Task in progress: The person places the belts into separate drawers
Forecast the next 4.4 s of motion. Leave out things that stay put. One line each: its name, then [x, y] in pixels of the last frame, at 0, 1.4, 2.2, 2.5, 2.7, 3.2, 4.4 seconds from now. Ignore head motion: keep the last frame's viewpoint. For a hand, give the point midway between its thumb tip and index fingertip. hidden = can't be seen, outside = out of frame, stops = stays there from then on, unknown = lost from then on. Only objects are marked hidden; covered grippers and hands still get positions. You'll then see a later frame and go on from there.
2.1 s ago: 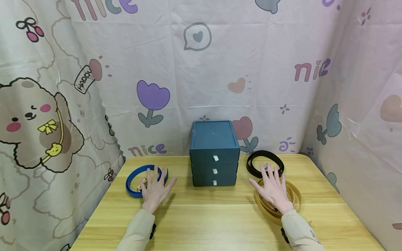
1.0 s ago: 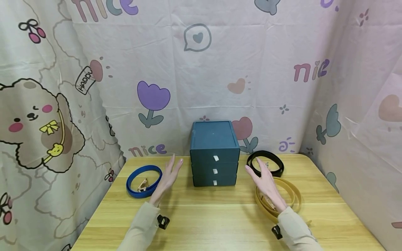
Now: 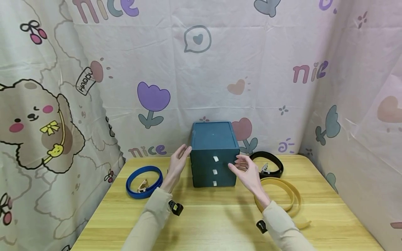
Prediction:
right hand: [229, 162] [213, 161] [211, 160] [211, 160] [211, 161] [211, 162] [211, 167]

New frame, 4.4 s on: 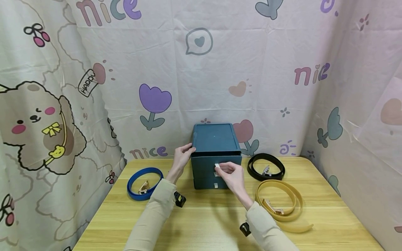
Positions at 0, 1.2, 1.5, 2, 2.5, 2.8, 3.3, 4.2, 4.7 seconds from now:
teal drawer with white pull tab: [216, 161] [217, 164] [217, 165] [217, 166] [217, 167] [217, 168] [217, 169] [217, 172] [217, 173]
right hand: [212, 169] [213, 173] [213, 176] [213, 178] [213, 181] [214, 184] [214, 187] [215, 191] [216, 194]

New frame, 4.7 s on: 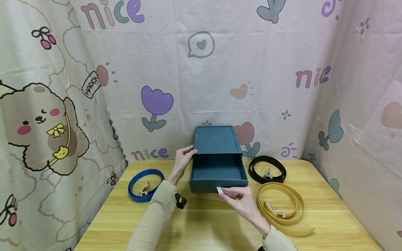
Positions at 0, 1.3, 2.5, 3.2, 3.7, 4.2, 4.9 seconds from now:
right hand: [217, 196] [219, 200] [252, 208] [272, 218] [277, 225] [279, 224] [286, 223]

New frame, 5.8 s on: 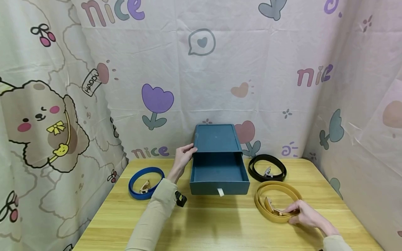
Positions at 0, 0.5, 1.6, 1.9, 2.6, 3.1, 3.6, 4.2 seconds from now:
coiled yellow belt: [278, 202] [278, 201] [279, 193] [278, 190] [277, 178] [275, 169] [266, 163] [254, 160]
right hand: [283, 221] [283, 221] [283, 206] [283, 202] [284, 193] [284, 183] [275, 177] [264, 174]

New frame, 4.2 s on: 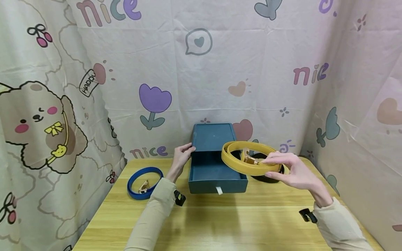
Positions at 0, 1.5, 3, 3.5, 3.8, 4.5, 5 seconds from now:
coiled yellow belt: [251, 158] [217, 164] stops
right hand: [262, 172] [225, 174] [219, 172] [217, 174] [217, 175] [217, 178] [217, 178]

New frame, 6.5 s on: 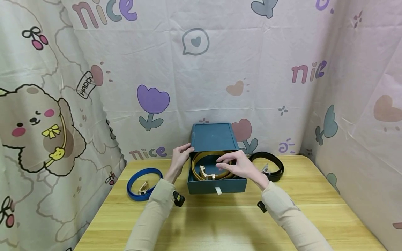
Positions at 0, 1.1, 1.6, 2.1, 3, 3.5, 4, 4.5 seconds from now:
right hand: [213, 167] [217, 181] [215, 191] [214, 197] [214, 196] [214, 195] [214, 192] [214, 191]

